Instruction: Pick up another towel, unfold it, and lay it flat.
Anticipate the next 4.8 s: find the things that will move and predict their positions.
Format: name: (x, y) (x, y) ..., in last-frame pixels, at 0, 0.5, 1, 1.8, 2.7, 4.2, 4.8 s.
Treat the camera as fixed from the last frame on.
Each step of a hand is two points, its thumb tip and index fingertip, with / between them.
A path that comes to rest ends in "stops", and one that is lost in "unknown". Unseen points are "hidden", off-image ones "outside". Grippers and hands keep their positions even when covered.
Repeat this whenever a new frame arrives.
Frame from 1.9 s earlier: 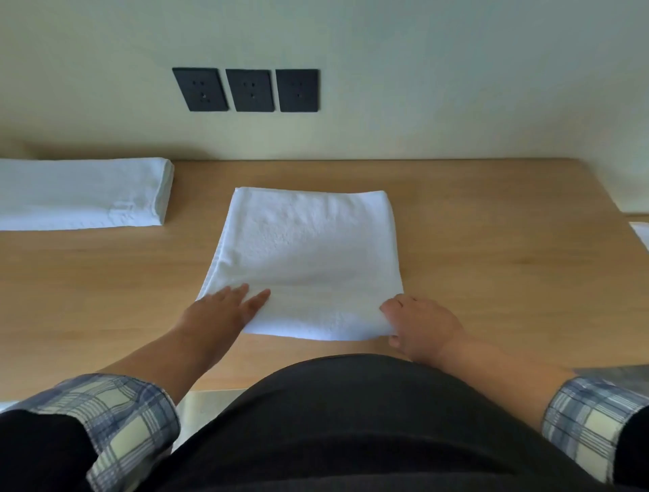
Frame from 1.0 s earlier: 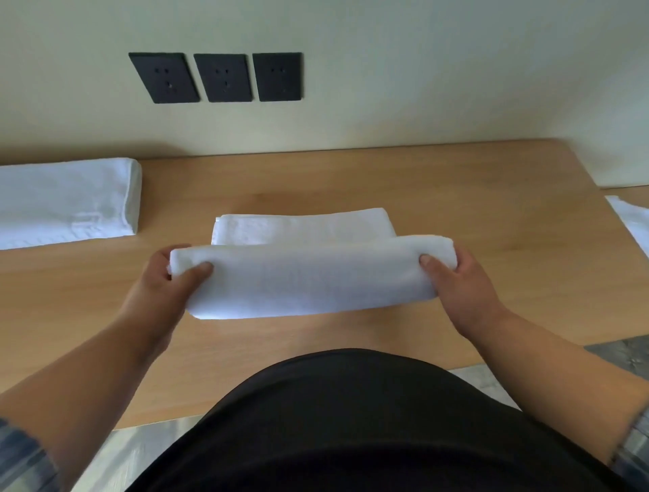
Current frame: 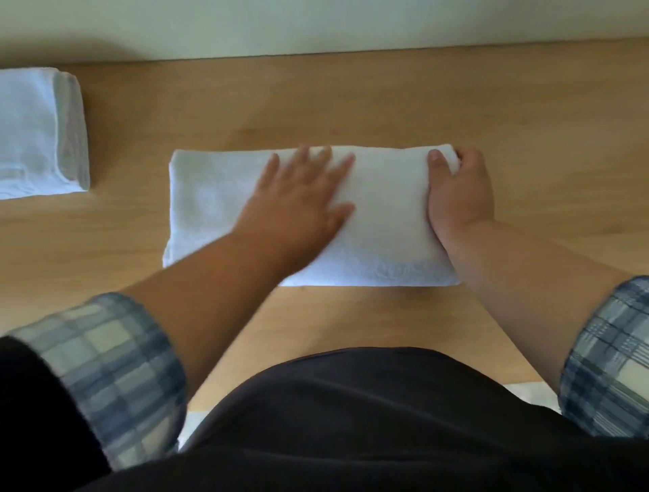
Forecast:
thick folded white towel: (312, 216) (318, 218) (323, 220) (323, 221) (317, 216) (12, 291) outside
left hand: (344, 194)/(340, 146) (344, 206)/(337, 149) (343, 202)/(333, 148) (287, 164)/(288, 146) (217, 221)/(203, 212) outside outside
right hand: (437, 151)/(450, 151) (346, 196)/(354, 150) (342, 196)/(348, 153) (347, 195)/(348, 155) (386, 201)/(406, 168) (105, 273)/(85, 246) outside

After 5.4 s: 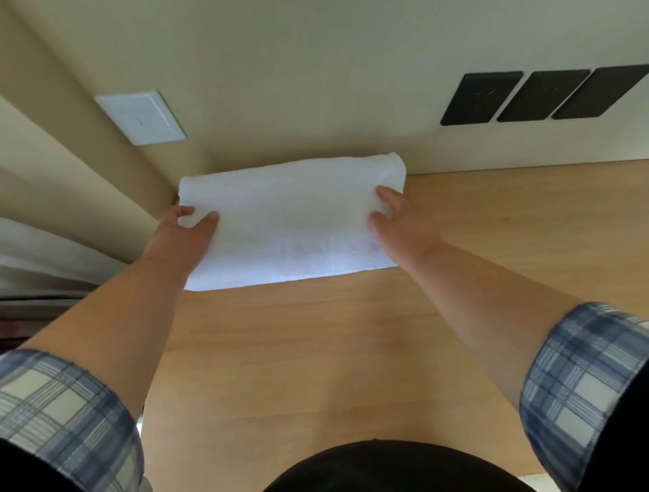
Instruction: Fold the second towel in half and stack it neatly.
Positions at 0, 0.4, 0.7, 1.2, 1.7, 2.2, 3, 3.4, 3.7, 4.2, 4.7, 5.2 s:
left hand: (212, 211)/(196, 209) (198, 209)/(175, 195) (271, 216)/(251, 188) (319, 240)/(296, 203) outside unknown
right hand: (377, 210)/(379, 184) (392, 209)/(378, 179) (337, 197)/(350, 165) (435, 229)/(440, 209) outside unknown

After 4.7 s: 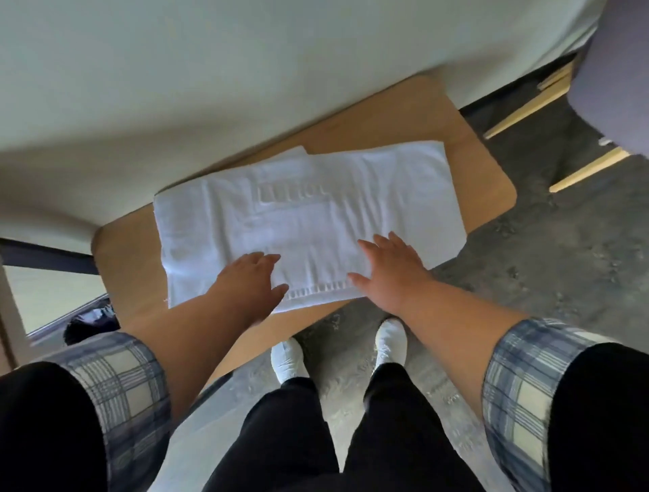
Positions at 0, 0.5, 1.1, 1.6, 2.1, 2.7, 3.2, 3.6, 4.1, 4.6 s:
white towel embossed U Hotel: (309, 223) (309, 223) (315, 220) (306, 227) (244, 286) hidden hidden hidden hidden hidden
left hand: (285, 283)/(274, 250) (282, 189)/(284, 187) (254, 181)/(233, 172) (262, 216)/(257, 196) (249, 213)/(262, 167) unknown
right hand: (348, 270)/(360, 235) (330, 170)/(339, 152) (342, 170)/(366, 164) (333, 214)/(349, 174) (262, 253)/(231, 159) unknown

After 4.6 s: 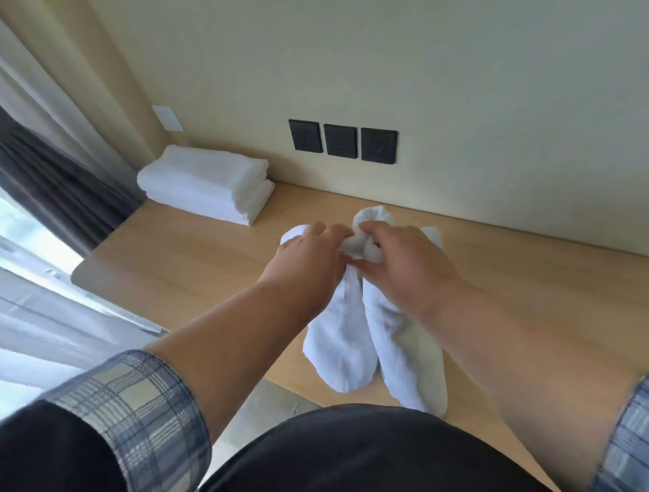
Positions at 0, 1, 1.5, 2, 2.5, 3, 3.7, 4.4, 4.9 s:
white towel embossed U Hotel: (367, 309) (360, 299) (372, 302) (425, 309) (424, 304) (426, 304) (428, 310) (403, 301) (382, 285)
left hand: (345, 252)/(349, 228) (376, 310)/(363, 282) (411, 277)/(412, 235) (493, 256)/(504, 236) (526, 369)/(527, 337) (540, 394)/(551, 366) (398, 355)/(403, 323) (310, 262)/(304, 257) (299, 208)/(304, 219)
right hand: (349, 260)/(353, 230) (422, 300)/(464, 285) (432, 261)/(437, 255) (489, 296)/(487, 302) (550, 335)/(538, 339) (557, 361)/(562, 358) (453, 350)/(440, 328) (294, 302)/(314, 273) (325, 282)/(336, 261)

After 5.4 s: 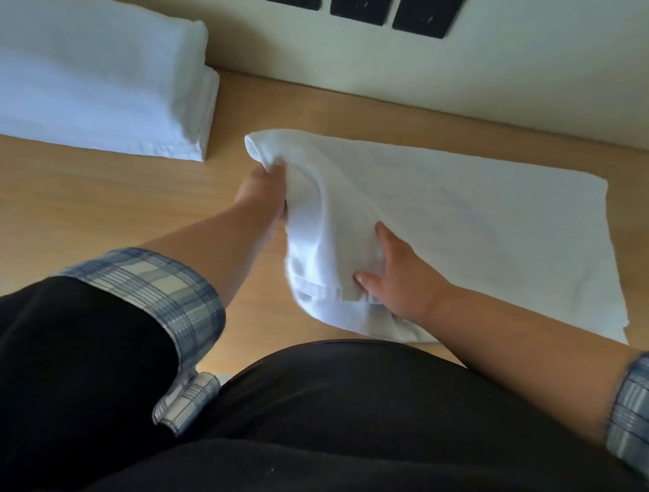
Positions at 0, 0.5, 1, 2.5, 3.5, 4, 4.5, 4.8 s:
white towel embossed U Hotel: (441, 238) (422, 236) (402, 224) (377, 217) (380, 231) (389, 236) (397, 237) (396, 238)
left hand: (280, 157)/(288, 174) (253, 217)/(249, 210) (229, 243)/(226, 247) (233, 256)/(243, 266) (225, 237)/(236, 261) (224, 252)/(221, 245) (241, 202)/(229, 214) (252, 140)/(247, 156)
right hand: (354, 272)/(378, 221) (351, 316)/(341, 245) (311, 287)/(316, 253) (255, 259)/(263, 246) (253, 276)/(254, 277) (276, 292)/(266, 276) (310, 280)/(309, 271) (309, 286)/(309, 276)

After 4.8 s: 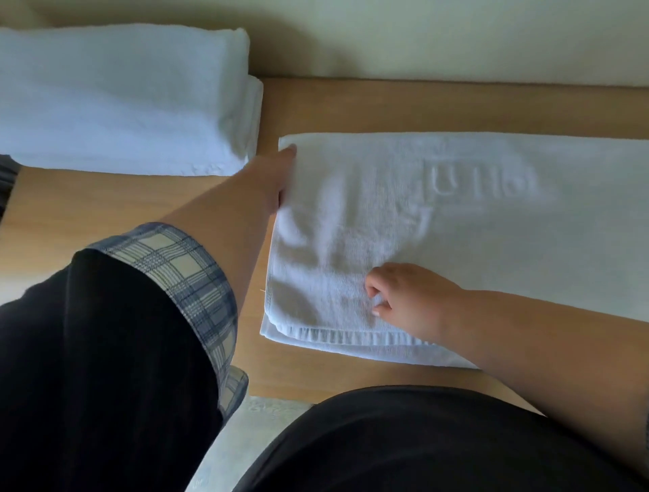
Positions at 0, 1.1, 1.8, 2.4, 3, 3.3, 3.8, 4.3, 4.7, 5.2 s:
white towel embossed U Hotel: (472, 243) (458, 248) (553, 243) (637, 275) outside (603, 275) outside (554, 267) (544, 265) (513, 260)
left hand: (299, 147)/(295, 164) (425, 319)/(436, 271) outside outside outside outside outside outside (566, 381)/(569, 329) (515, 369)/(520, 332)
right hand: (371, 304)/(371, 292) (540, 299)/(531, 288) outside outside outside outside outside outside outside outside

